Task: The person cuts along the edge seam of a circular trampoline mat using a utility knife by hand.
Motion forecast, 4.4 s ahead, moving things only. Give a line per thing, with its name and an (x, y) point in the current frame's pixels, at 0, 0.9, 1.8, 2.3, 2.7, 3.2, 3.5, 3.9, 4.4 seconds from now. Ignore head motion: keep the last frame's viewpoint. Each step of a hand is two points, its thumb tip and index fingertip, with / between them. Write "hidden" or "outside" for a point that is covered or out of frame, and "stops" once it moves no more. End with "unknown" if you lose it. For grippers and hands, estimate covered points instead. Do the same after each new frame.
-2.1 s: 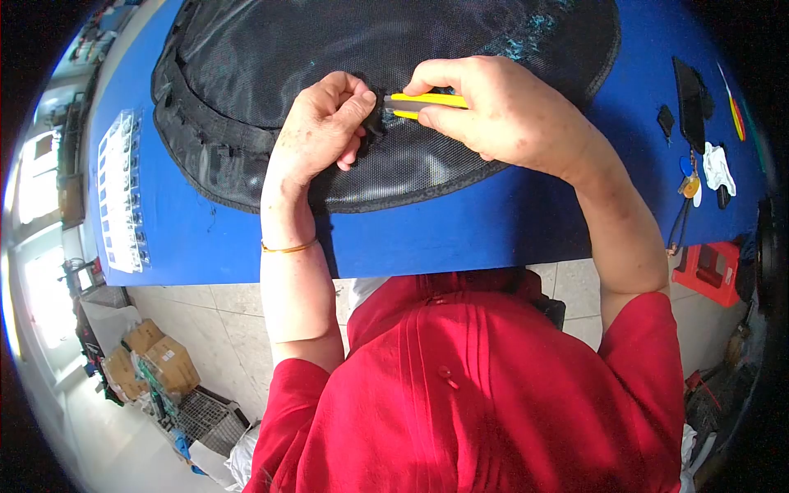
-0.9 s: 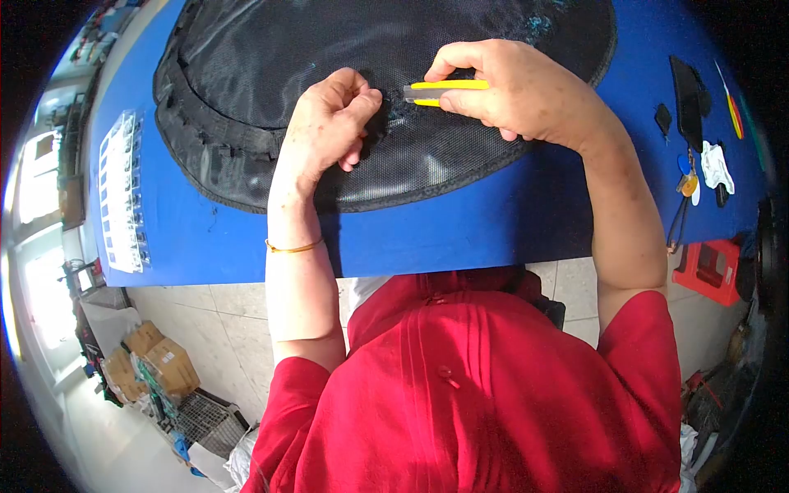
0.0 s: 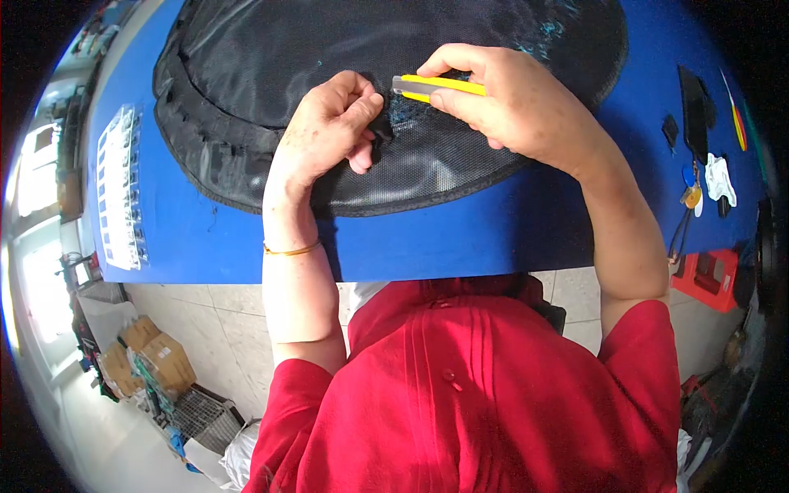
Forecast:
yellow utility knife: (446, 90) (443, 107) (448, 92) (443, 89) (441, 89) (443, 92) (444, 94) (444, 94) (446, 106)
right hand: (432, 97)/(442, 86) (426, 113)/(419, 92) (434, 98)/(435, 88) (429, 93)/(422, 74) (430, 94)/(420, 77) (433, 101)/(427, 93) (435, 104)/(432, 97) (436, 103)/(433, 97) (436, 113)/(433, 109)

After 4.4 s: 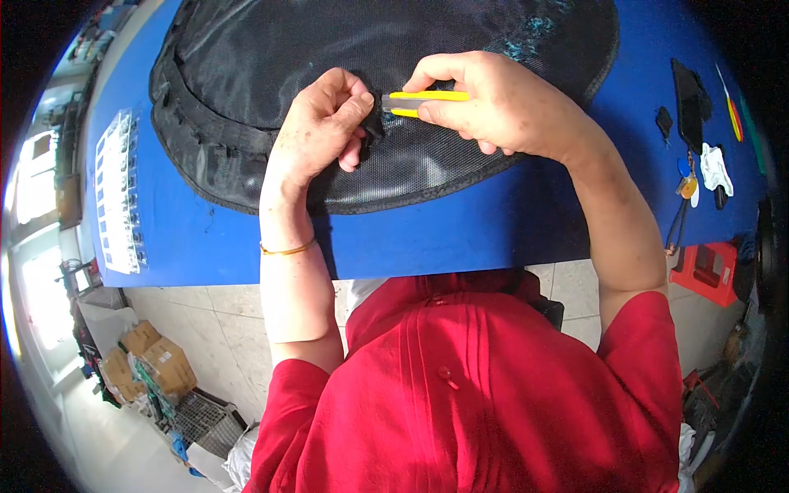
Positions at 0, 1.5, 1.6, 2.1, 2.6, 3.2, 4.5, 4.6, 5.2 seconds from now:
yellow utility knife: (435, 102) (477, 70) (451, 63) (407, 82) (391, 113) (375, 119) stops
round black trampoline mat: (387, 48) (407, 77) (403, 76) (352, 50) (345, 57) (335, 73) stops
left hand: (370, 93)/(368, 102) (371, 64)/(362, 71) (365, 74)/(356, 78) (330, 118)/(320, 118) (324, 122)/(323, 126) stops
right hand: (425, 109)/(423, 106) (418, 22)/(452, 47) (409, 29)/(444, 54) (393, 86)/(400, 73) (388, 118)/(379, 99) (379, 126)/(368, 108) (378, 122)/(364, 105) (377, 123)/(368, 109) (373, 130)/(358, 105)

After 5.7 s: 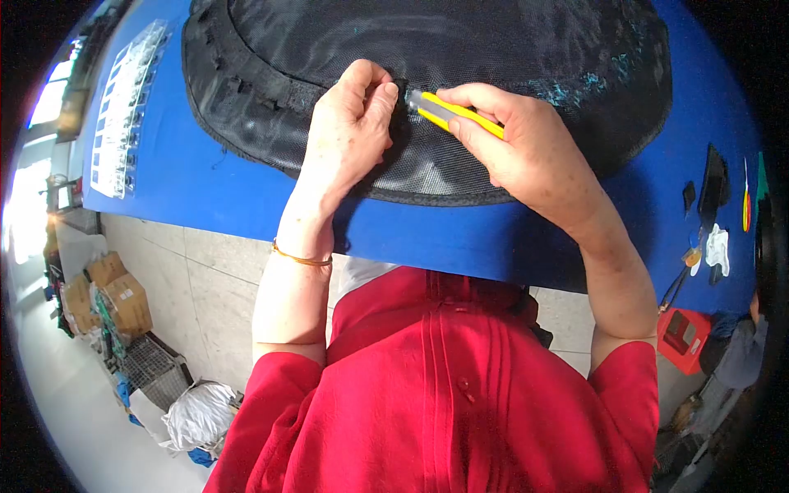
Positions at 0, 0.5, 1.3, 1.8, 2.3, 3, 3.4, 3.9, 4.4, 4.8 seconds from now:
yellow utility knife: (457, 117) (459, 109) (454, 114) (456, 126) (462, 101) (458, 103) (454, 105) (455, 127) (508, 64) (510, 70)
round black trampoline mat: (430, 42) (433, 43) (434, 43) (437, 43) (437, 45) (437, 44) (435, 43) (434, 42) (446, 22) (443, 7)
right hand: (458, 122)/(451, 109) (460, 115)/(452, 101) (453, 119)/(450, 103) (456, 131)/(447, 113) (460, 106)/(449, 85) (456, 106)/(451, 96) (455, 111)/(449, 100) (458, 123)/(450, 106) (506, 69)/(504, 41) (508, 65)/(515, 54)

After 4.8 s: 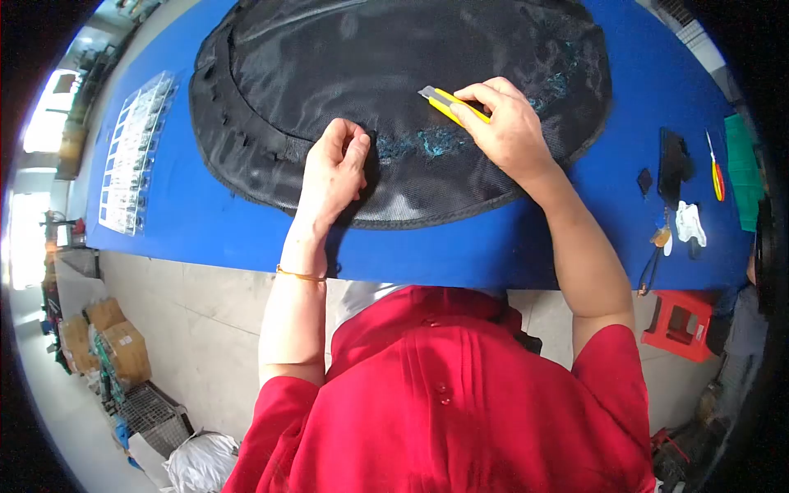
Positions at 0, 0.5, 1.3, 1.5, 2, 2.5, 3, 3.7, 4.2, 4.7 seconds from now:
round black trampoline mat: (402, 68) (390, 58) (351, 49) (379, 52) (400, 43) (392, 28) (403, 61) (415, 61) (409, 55) (423, 55)
right hand: (456, 107)/(461, 97) (346, 325)/(358, 308) (396, 460)/(395, 444) (394, 461)/(401, 442) (342, 139)/(352, 132) (359, 79)/(385, 90) (398, 378)/(438, 344) (353, 355)/(368, 303) (439, 3)/(455, 7) (499, 46)/(511, 30)

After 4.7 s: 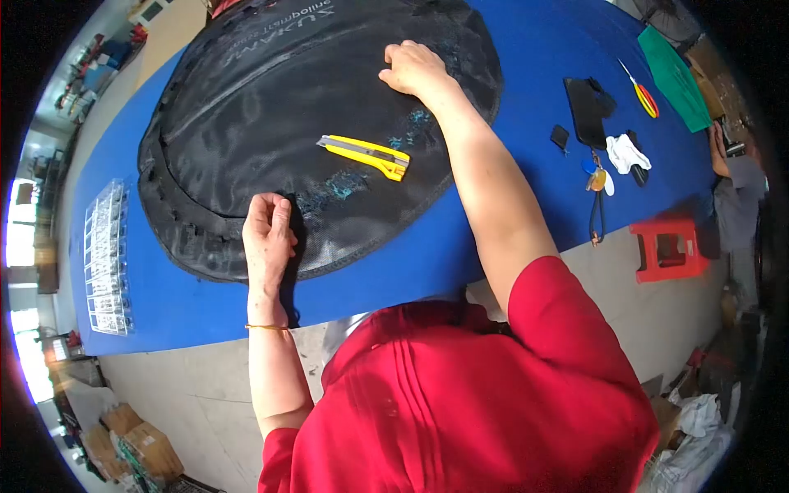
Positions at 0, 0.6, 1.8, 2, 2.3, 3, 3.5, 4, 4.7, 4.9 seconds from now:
round black trampoline mat: (311, 113) (325, 115) (316, 115) (316, 117) (318, 116) (305, 121) (290, 138) (278, 125) stops
left hand: (286, 198)/(285, 204) (288, 197)/(288, 201) (289, 206)/(285, 207) (288, 206)/(286, 208) (286, 205)/(284, 206) (286, 206)/(285, 207) (284, 209)/(280, 211) (234, 223)/(213, 219) (237, 211)/(211, 198) (238, 210)/(211, 198)
right hand: (382, 73)/(389, 53) (386, 82)/(390, 65) (425, 83)/(424, 72) (426, 82)/(425, 73) (425, 81)/(425, 71) (409, 118)/(400, 76) (410, 113)/(400, 76) (413, 113)/(403, 75) (418, 118)/(411, 77) (418, 119)/(411, 78)

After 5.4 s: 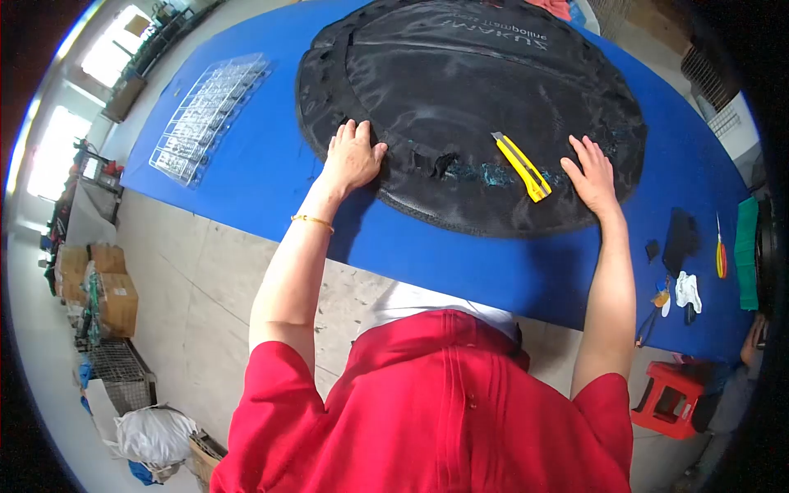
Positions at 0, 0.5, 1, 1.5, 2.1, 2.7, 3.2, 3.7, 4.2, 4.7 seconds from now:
yellow utility knife: (524, 165) (524, 165) (524, 165) (519, 157) (514, 153) (492, 170) (483, 173) (479, 172) (477, 172) hidden
round black trampoline mat: (473, 99) (473, 99) (469, 105) (471, 116) (468, 118) (465, 121) stops
left hand: (383, 144)/(364, 120) (462, 118)/(448, 120) (460, 144)/(447, 146) (451, 145)/(444, 152) (452, 154)/(439, 159) (440, 153)/(434, 155) stops
right hand: (562, 164)/(571, 137) (564, 160)/(573, 137) (565, 157)/(573, 138) (520, 172)/(531, 156) (519, 166)/(528, 155) (494, 183)/(496, 161) (485, 186)/(484, 163) (480, 185)/(480, 164) (478, 183)/(479, 161) unknown

